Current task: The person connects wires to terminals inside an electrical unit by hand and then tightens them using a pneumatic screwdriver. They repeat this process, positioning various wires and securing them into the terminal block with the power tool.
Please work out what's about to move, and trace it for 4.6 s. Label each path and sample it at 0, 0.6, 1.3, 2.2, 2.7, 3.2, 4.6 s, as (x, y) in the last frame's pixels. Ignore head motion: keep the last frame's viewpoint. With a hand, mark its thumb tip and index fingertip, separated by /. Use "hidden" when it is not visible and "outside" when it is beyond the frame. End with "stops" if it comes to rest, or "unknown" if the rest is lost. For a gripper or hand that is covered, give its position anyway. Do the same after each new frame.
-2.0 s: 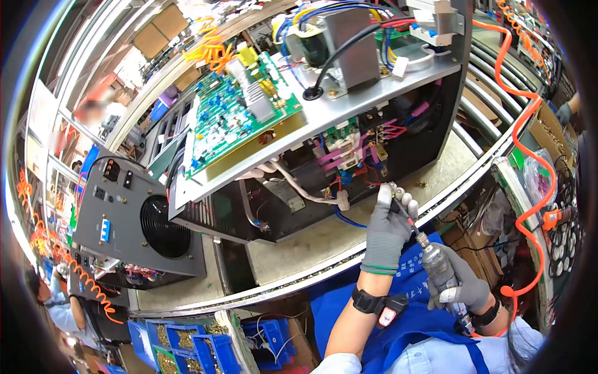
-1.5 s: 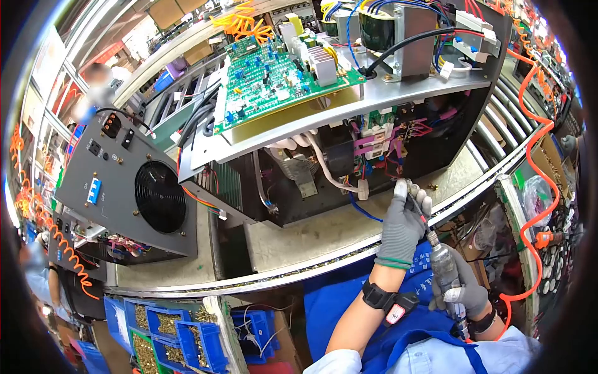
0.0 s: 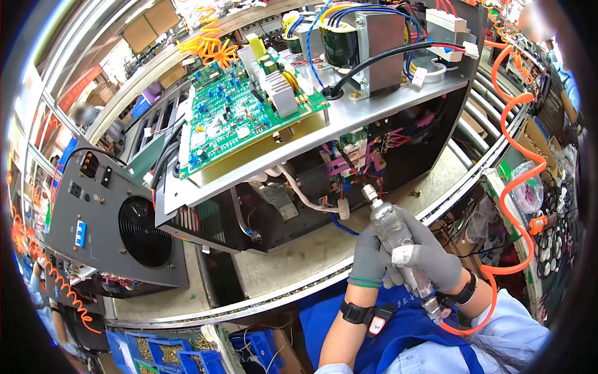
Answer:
pneumatic screwdriver with orange coiled hose: (399, 243) (424, 225) (418, 231) (444, 260) (448, 225) (450, 200) hidden
left hand: (383, 222)/(392, 216) (385, 212)/(391, 207) (400, 227)/(398, 212) (374, 205)/(384, 199) (383, 207)/(393, 203) (383, 206)/(393, 201) (383, 207)/(389, 208)
right hand: (397, 260)/(379, 219) (429, 220)/(408, 199) (421, 232)/(402, 207) (453, 293)/(424, 238) (446, 257)/(430, 187) (448, 213)/(423, 165) unknown

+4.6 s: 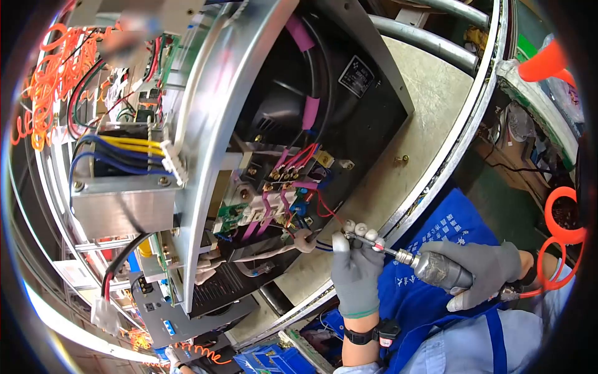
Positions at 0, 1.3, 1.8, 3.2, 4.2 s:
pneumatic screwdriver with orange coiled hose: hidden (421, 317) (389, 327) (391, 327) (384, 304)
blue wire: (322, 246) (322, 246) (322, 246) (322, 246) (342, 256)
left hand: (332, 239)/(348, 227) (332, 239)/(354, 230) (324, 244)/(349, 236) (304, 245)/(319, 235) (298, 260)/(295, 239)

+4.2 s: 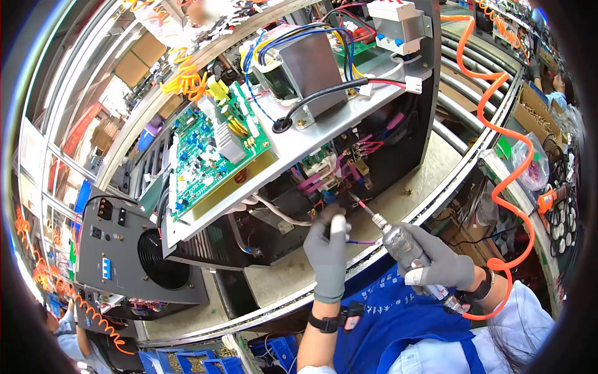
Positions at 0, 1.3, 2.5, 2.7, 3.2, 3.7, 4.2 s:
pneumatic screwdriver with orange coiled hose: (409, 253) (408, 250) (378, 267) (377, 268) (381, 266) (400, 260) (349, 276)
blue wire: (355, 242) hidden (322, 204) (322, 204) (322, 204) hidden hidden
white sleeved cable with ring core: (292, 221) (274, 211) (292, 209) (292, 209) (292, 209) hidden hidden
left hand: (340, 217)/(337, 206) (326, 193)/(319, 189) (378, 310)/(378, 314) (382, 309)/(381, 308) (374, 306)/(369, 300) (332, 181)/(315, 150) (324, 174)/(314, 151)
right hand: (405, 281)/(394, 230) (405, 276)/(390, 228) (373, 277)/(362, 242) (373, 278)/(359, 242) (377, 278)/(360, 244) (403, 253)/(376, 251) (341, 285)/(340, 241)

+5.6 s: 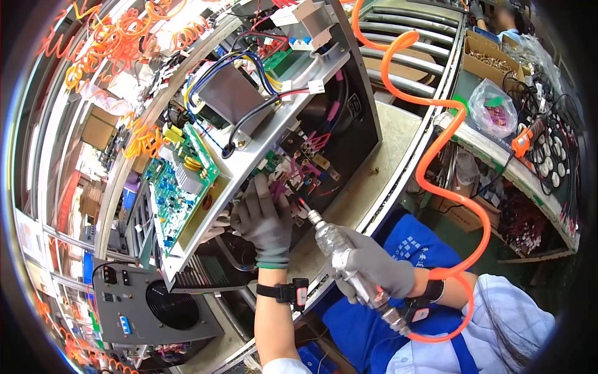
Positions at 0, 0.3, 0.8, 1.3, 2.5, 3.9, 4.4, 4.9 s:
pneumatic screwdriver with orange coiled hose: (348, 262) (353, 258) (363, 244) (364, 229) (347, 257) (355, 248) (361, 242) (357, 241)
left hand: (282, 193)/(258, 173) (283, 192)/(258, 173) (284, 189)/(257, 174) (283, 197)/(272, 191) (282, 199)/(268, 180) (282, 192)/(257, 158) (282, 191)/(256, 158) (278, 187)/(259, 163)
right hand: (336, 264)/(323, 237) (340, 265)/(328, 232) (353, 255)/(337, 227) (360, 245)/(341, 221) (338, 263)/(329, 240) (339, 259)/(334, 235) (335, 258)/(338, 229) (332, 253)/(336, 230)

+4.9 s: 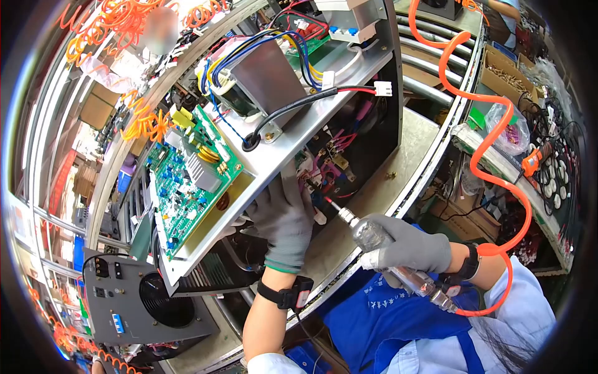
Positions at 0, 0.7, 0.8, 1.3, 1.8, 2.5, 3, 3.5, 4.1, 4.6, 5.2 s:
pneumatic screwdriver with orange coiled hose: (385, 252) (390, 253) (386, 254) (382, 257) (387, 247) (387, 251) (478, 245) (459, 253) (441, 279) (457, 250) (458, 241)
thin red wire: (345, 195) (345, 195) (345, 195) (345, 195) (345, 195) (345, 195) (345, 195) (345, 195) (345, 195) (339, 190) (332, 185)
small brass screw: hidden hidden hidden hidden hidden (390, 172) (388, 192) (386, 210) (354, 260) (377, 191) (383, 178)
left hand: (300, 186)/(283, 159) (326, 219)/(306, 199) (316, 214)/(317, 195) (285, 207)/(305, 175) (283, 235)/(302, 189) (294, 236)/(301, 194) (390, 186)/(390, 175) (376, 213)/(379, 208) (346, 254)/(349, 245) (356, 208)/(349, 197) (354, 182)/(348, 178)
right hand: (363, 265)/(361, 238) (373, 258)/(358, 237) (375, 258)/(356, 237) (365, 268)/(353, 234) (391, 261)/(358, 219) (382, 274)/(362, 222) (488, 264)/(450, 227) (464, 267)/(433, 234) (456, 291)/(411, 272) (475, 269)/(429, 229) (475, 254)/(428, 220)

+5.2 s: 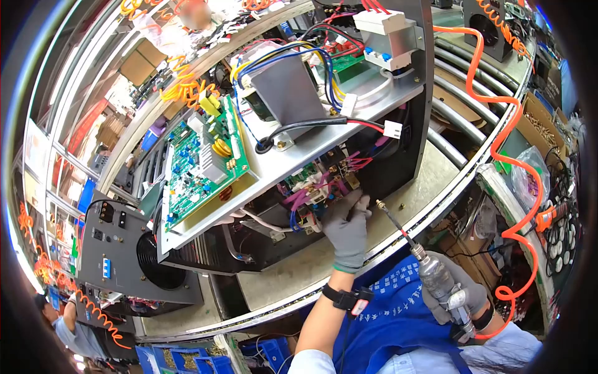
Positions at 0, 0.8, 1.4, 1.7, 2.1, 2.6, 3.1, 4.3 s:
pneumatic screwdriver with orange coiled hose: (442, 286) (402, 279) (394, 276) (376, 282) (358, 287) (324, 291) (372, 275) (458, 281)
small brass screw: (380, 204) (323, 213) (308, 200) (307, 199) hidden hidden hidden hidden
left hand: (361, 199)/(357, 194) (339, 213)/(337, 199) (318, 206)/(322, 196) (312, 204)/(323, 199) (307, 243)/(308, 237) (308, 214)/(285, 192) (308, 189)/(280, 181) (404, 208)/(401, 199)
right hand: (454, 304)/(421, 256) (409, 290)/(380, 257) (387, 291)/(372, 248) (363, 294)/(360, 253) (346, 291)/(340, 268) (309, 294)/(321, 263) (361, 280)/(354, 259) (459, 284)/(443, 264)

